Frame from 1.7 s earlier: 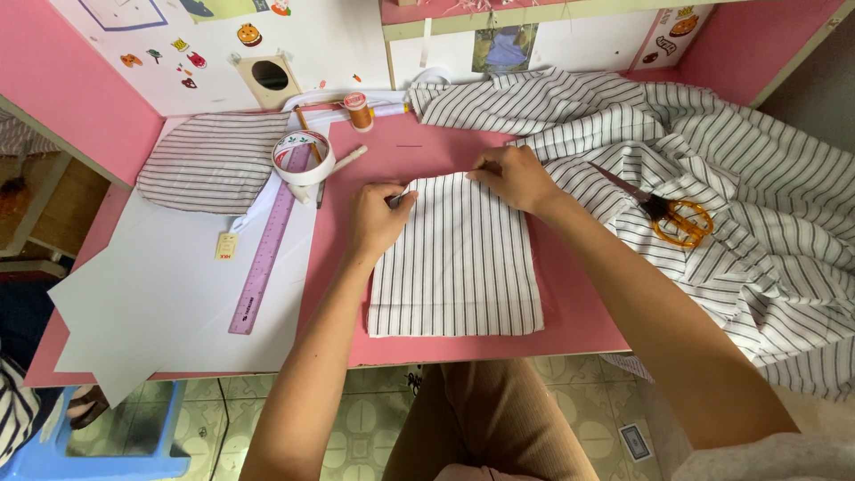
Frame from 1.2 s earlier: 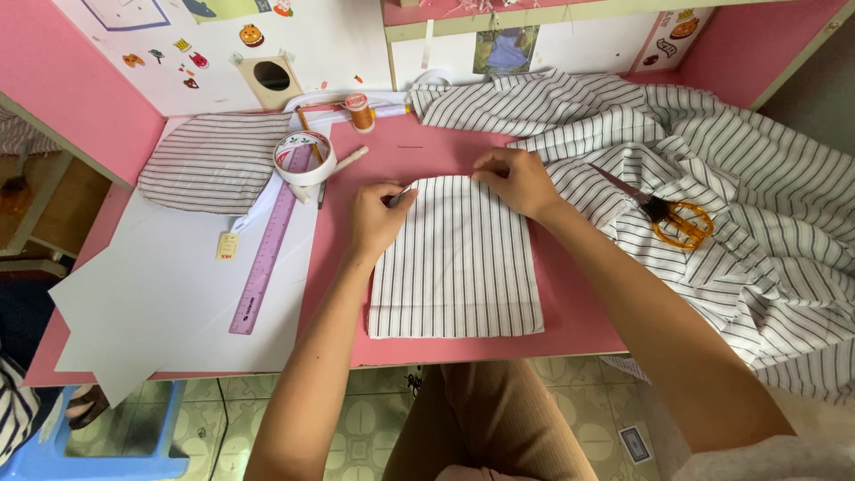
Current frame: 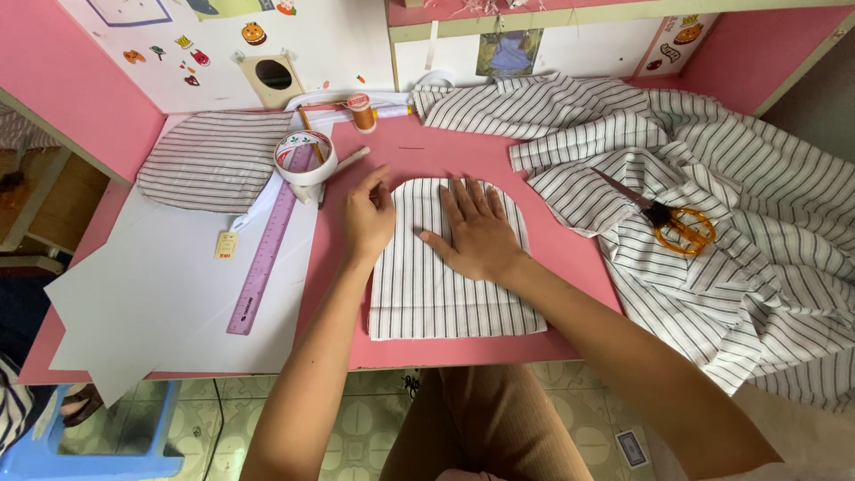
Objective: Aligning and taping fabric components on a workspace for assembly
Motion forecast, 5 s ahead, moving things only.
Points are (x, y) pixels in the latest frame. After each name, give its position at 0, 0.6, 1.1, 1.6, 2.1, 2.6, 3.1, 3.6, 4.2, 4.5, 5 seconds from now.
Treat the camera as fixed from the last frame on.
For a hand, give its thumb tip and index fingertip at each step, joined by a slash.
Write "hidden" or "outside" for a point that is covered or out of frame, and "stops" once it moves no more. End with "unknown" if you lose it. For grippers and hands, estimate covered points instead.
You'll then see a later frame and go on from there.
left hand: (384, 189)/(390, 167) (455, 220)/(440, 195) (383, 223)/(381, 219) (387, 225)/(384, 229) (385, 227)/(379, 224) (476, 265)/(470, 241) (463, 379)/(482, 335) (438, 224)/(451, 195) (472, 332)/(478, 285) (455, 351)/(474, 300) (537, 320)/(556, 287)
right hand: (421, 234)/(444, 192) (440, 245)/(451, 194) (418, 239)/(427, 198) (446, 319)/(415, 262) (529, 384)/(492, 305) (459, 244)/(447, 208) (436, 250)/(436, 212) (451, 224)/(447, 204) (466, 219)/(468, 188) (538, 166)/(515, 164) (474, 201)/(456, 198)

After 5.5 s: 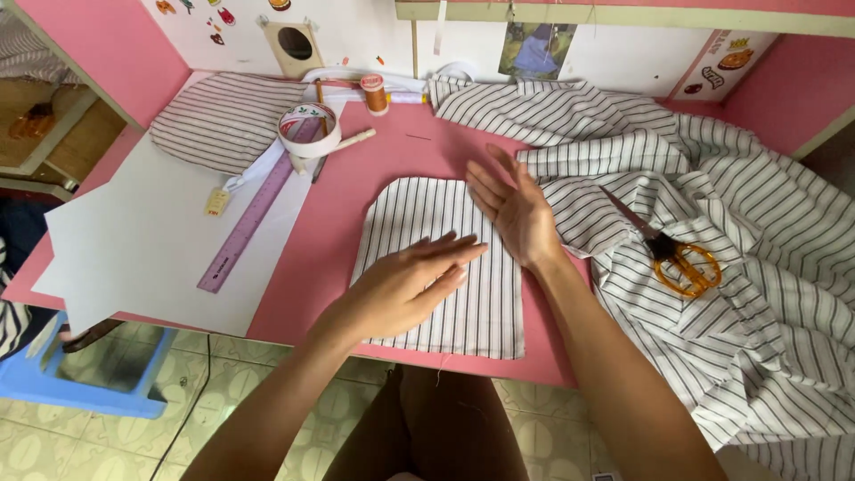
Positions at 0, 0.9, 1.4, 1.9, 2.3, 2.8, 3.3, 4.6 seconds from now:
loose white thread: (481, 406) (481, 406) (481, 406) (481, 406) (481, 406) (481, 406) (481, 406) (483, 427)
left hand: (458, 275)/(489, 243) (426, 273)/(413, 216) (296, 349)/(293, 305) (304, 362)/(308, 357) (290, 343)/(294, 347) (295, 362)/(306, 367) (423, 410)/(423, 407) (474, 439)/(478, 441)
right hand: (526, 161)/(495, 146) (420, 228)/(456, 182) (432, 228)/(461, 181) (352, 323)/(354, 269) (348, 326)/(351, 275) (347, 321)/(351, 273) (385, 267)/(378, 249) (492, 231)/(482, 222)

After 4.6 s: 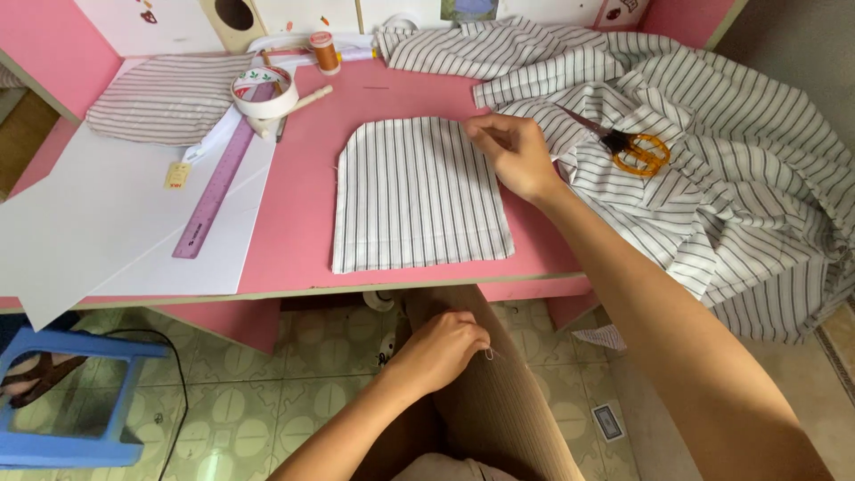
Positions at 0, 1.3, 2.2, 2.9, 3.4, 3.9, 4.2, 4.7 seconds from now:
striped fabric pocket piece with rounded end: (421, 195) (421, 195) (431, 200) (386, 93) (426, 108) (517, 132) (509, 147) (469, 182)
left hand: (485, 344)/(489, 348) outside (399, 122)/(375, 69) (302, 73)/(301, 75) (360, 109)/(385, 92) (478, 170)/(496, 116) (453, 157)/(438, 81) (426, 143)/(429, 101)
right hand: (469, 129)/(458, 124) (449, 125)/(454, 94) (454, 131)/(447, 102) (469, 87)/(480, 60) (499, 67)/(494, 51) (589, 10)/outside (610, 27)/outside (500, 103)/(508, 26)

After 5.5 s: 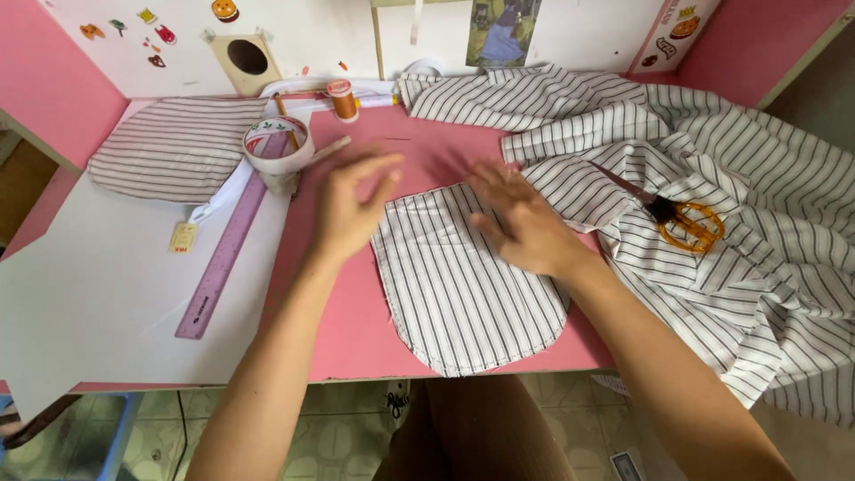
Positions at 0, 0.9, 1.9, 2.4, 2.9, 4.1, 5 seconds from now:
striped fabric pocket piece with rounded end: (468, 278) (468, 278) (468, 278) (468, 278) (468, 278) (441, 225) (481, 275)
left hand: (400, 170)/(406, 153) (439, 241)/(418, 193) (487, 288)/(492, 236) (524, 399)/(554, 345) (550, 412)/(570, 338) (309, 177)/(302, 146) (418, 192)/(413, 163)
right hand: (471, 221)/(462, 177) (485, 329)/(453, 271) (473, 214)/(463, 185) (467, 210)/(448, 178) (480, 198)/(466, 185) (546, 152)/(499, 152) (506, 181)/(505, 178)

